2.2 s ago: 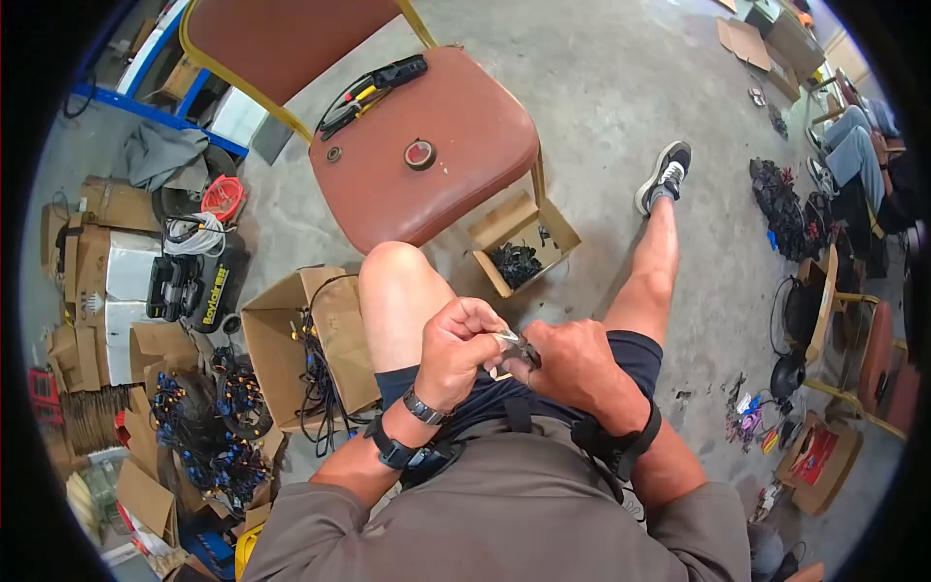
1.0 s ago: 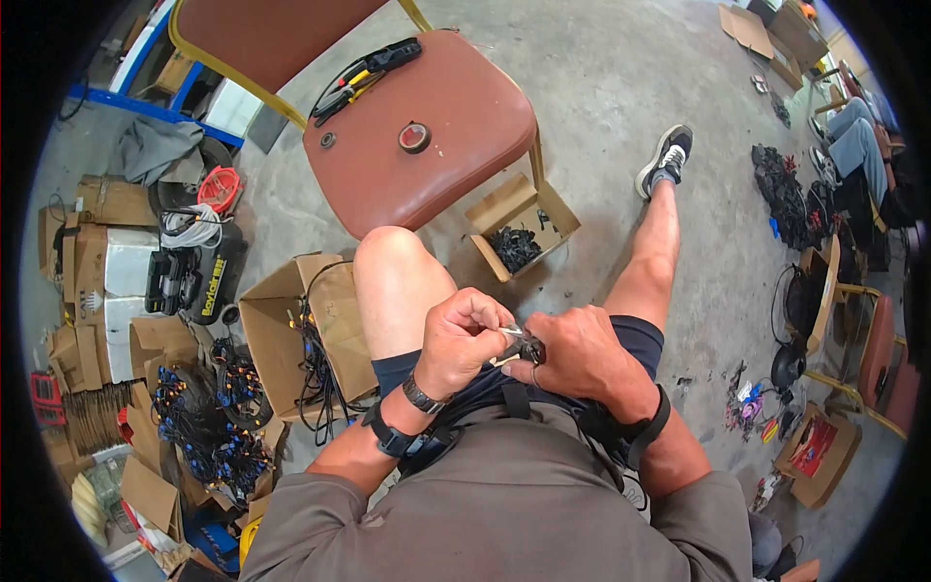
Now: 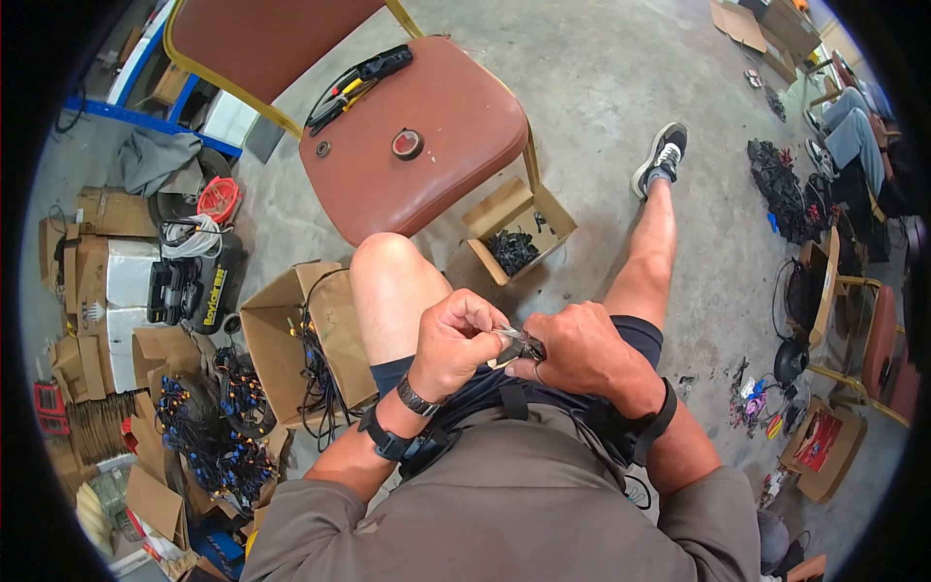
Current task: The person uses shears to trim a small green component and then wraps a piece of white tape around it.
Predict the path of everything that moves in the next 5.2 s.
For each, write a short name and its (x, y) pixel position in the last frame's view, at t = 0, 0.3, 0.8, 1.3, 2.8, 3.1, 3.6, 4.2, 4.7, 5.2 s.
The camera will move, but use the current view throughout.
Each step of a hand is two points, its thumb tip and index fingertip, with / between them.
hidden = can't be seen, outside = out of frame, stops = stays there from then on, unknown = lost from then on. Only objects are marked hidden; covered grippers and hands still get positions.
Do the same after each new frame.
small metal shears: (525, 345) (528, 340) (554, 301) (553, 316) (533, 282) (559, 247) (574, 237) (532, 257) (505, 247) (495, 247)
small green component: (503, 336) (502, 335) (504, 316) (505, 324) (509, 307) (528, 277) (540, 254) (487, 260) (487, 240) (479, 238)
left hand: (504, 339)/(485, 331) (504, 336)/(483, 327) (498, 317)/(500, 297) (497, 325)/(497, 315) (503, 307)/(504, 306) (528, 280)/(529, 258) (536, 261)/(540, 260) (478, 261)/(487, 259) (478, 238)/(485, 237) (473, 238)/(478, 235)
right hand: (517, 368)/(543, 345) (521, 364)/(541, 341) (520, 318)/(520, 286) (519, 330)/(516, 290) (519, 301)/(501, 277) (539, 272)/(522, 245) (549, 251)/(541, 226) (519, 294)/(514, 248) (498, 269)/(504, 244) (496, 275)/(490, 247)

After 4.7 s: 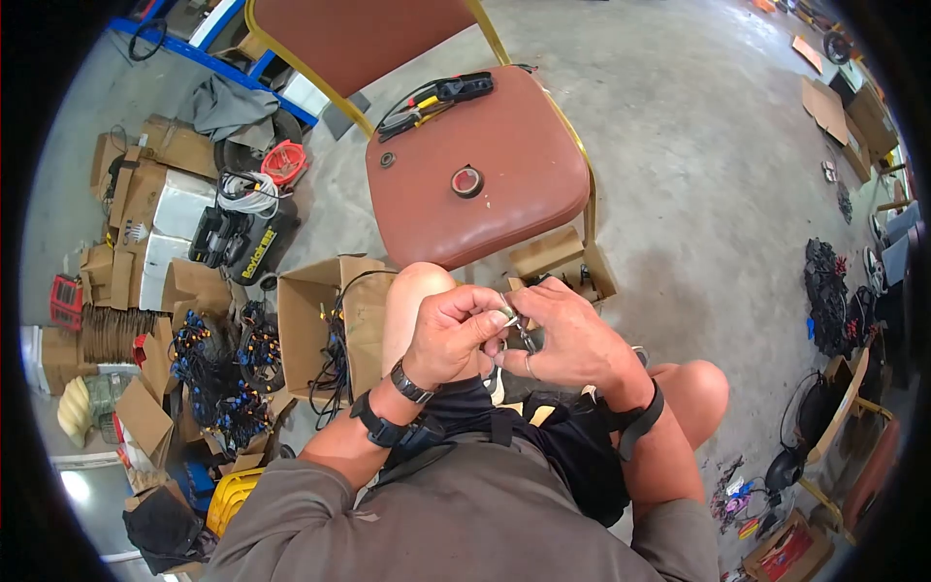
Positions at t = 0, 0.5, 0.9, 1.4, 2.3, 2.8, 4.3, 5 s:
small metal shears: (522, 330) (514, 326) (518, 328) (519, 328) (522, 330) (525, 328) (556, 305) (532, 319)
left hand: (500, 315)/(508, 314) (494, 315)/(501, 312) (496, 320)/(498, 316) (494, 321)/(496, 315) (496, 328)/(500, 327) (495, 323)/(492, 322) (516, 326)/(515, 321) (499, 315)/(501, 316)
right hand: (510, 349)/(523, 327) (507, 352)/(510, 323) (506, 355)/(517, 327) (507, 350)/(519, 326) (516, 357)/(520, 326) (515, 350)/(524, 324) (531, 313)/(520, 283) (525, 345)/(525, 308)

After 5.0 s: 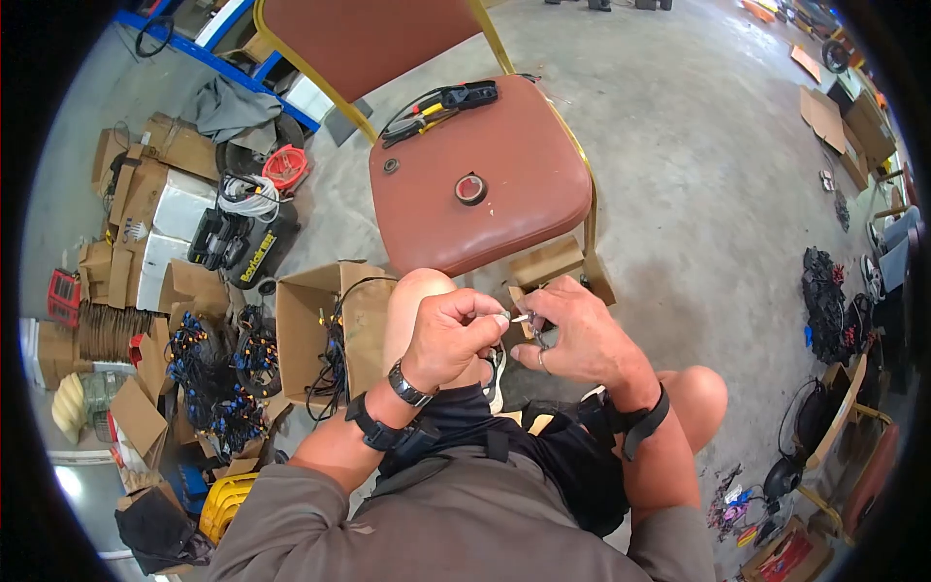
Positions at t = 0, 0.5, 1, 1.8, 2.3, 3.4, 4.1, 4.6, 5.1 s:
small green component: (511, 317) (510, 324) (507, 323) (504, 327) (506, 328) (504, 335) (507, 327) stops
left hand: (503, 320)/(505, 321) (506, 329)/(509, 326) (503, 328)/(503, 326) (499, 333)/(499, 328) (502, 332)/(500, 331) (502, 344)/(499, 341) (500, 336)/(496, 335) (503, 336)/(499, 335) (508, 333)/(505, 332)
right hand: (528, 350)/(528, 314) (518, 356)/(524, 329) (516, 358)/(524, 331) (514, 368)/(526, 337) (519, 365)/(536, 343) (522, 364)/(531, 338) (523, 357)/(541, 333) stops

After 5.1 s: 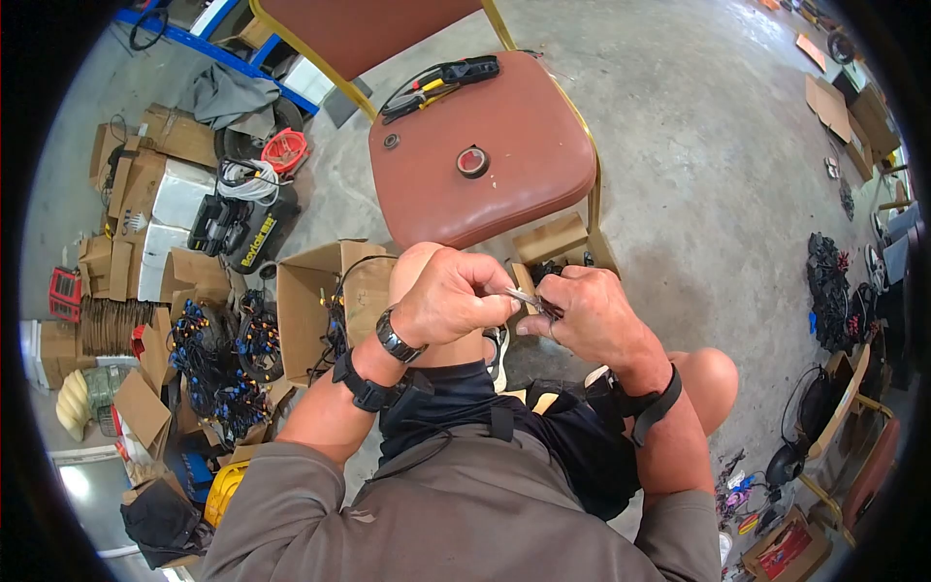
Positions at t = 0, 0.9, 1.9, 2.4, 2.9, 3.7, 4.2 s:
small metal shears: (540, 304) (572, 279) (571, 277) (569, 279) stops
left hand: (513, 304)/(510, 303) (527, 315)/(522, 309) (525, 313)/(523, 300) (522, 310)/(521, 299) (518, 294)/(524, 301) (518, 302)/(521, 292) (537, 350)/(551, 354)
right hand: (527, 330)/(554, 308) (543, 298)/(536, 268) (541, 307)/(530, 258) (539, 308)/(527, 255) (537, 296)/(531, 253) (536, 295)/(528, 259) (528, 294)/(526, 267)

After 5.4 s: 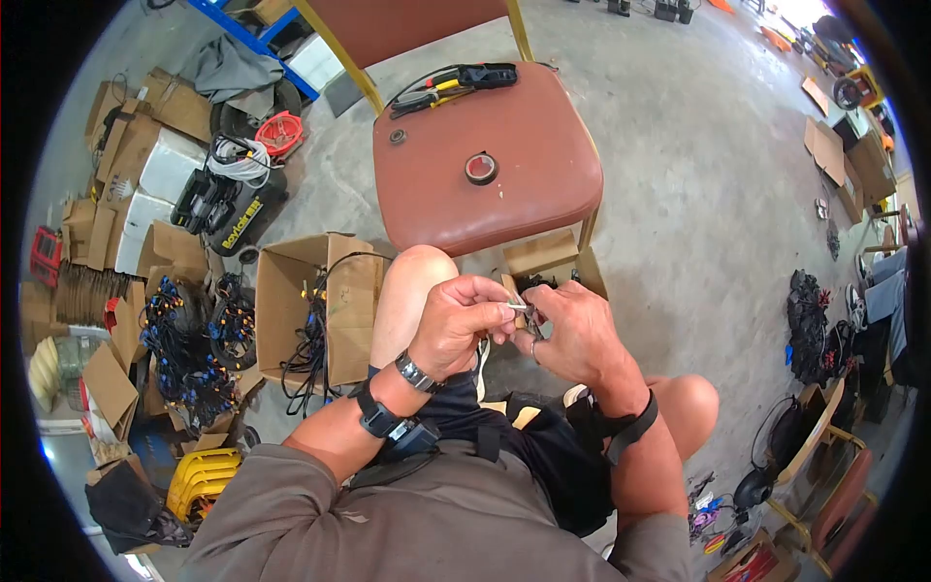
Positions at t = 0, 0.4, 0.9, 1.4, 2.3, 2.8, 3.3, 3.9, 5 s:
small metal shears: (531, 319) (531, 318) (529, 315) (528, 316) (529, 307) (529, 311) (525, 307) (533, 310) (554, 320)
small green component: (514, 307) (515, 306) (516, 306) (512, 306) (515, 298) (513, 301) (512, 296) (518, 301) (543, 306)
left hand: (505, 309)/(507, 299) (507, 311)/(507, 300) (508, 311)/(507, 300) (503, 309)/(504, 302) (509, 302)/(518, 302) (511, 306)/(518, 301) (509, 304)/(515, 301) (518, 306)/(523, 305) (542, 309)/(548, 310)
right hand: (521, 332)/(540, 315) (526, 331)/(540, 318) (524, 329)/(542, 314) (522, 331)/(542, 317) (521, 324)/(551, 312) (520, 329)/(549, 315) (519, 332)/(550, 317) (521, 330)/(547, 313) (543, 330)/(563, 327)

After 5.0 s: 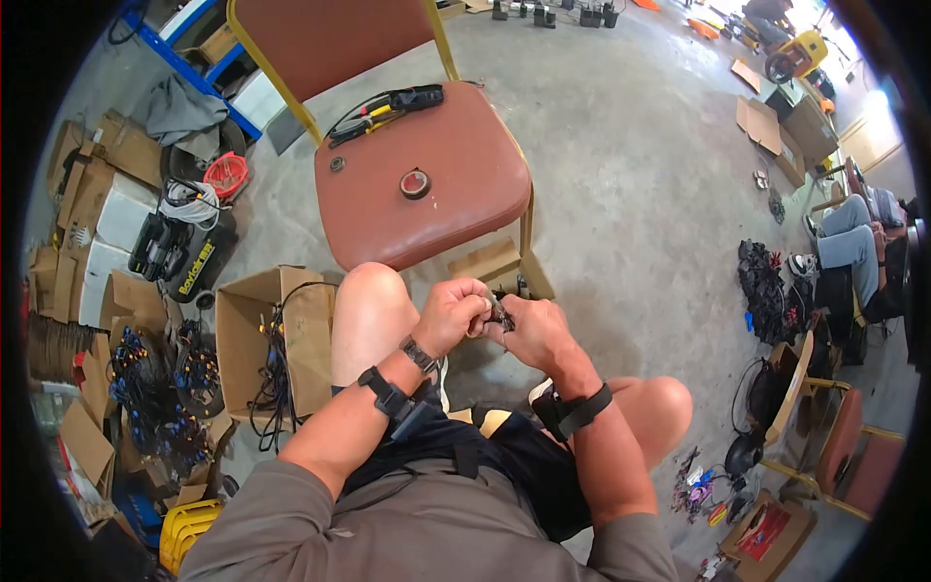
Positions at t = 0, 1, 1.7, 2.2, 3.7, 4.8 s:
small metal shears: (499, 313) (498, 311) (495, 310) (496, 319) (502, 294) (506, 297)
right hand: (490, 324)/(509, 319) (494, 320)/(514, 314) (490, 326)/(511, 314) (486, 334)/(508, 317) (499, 303)/(502, 286) (504, 305)/(499, 287)

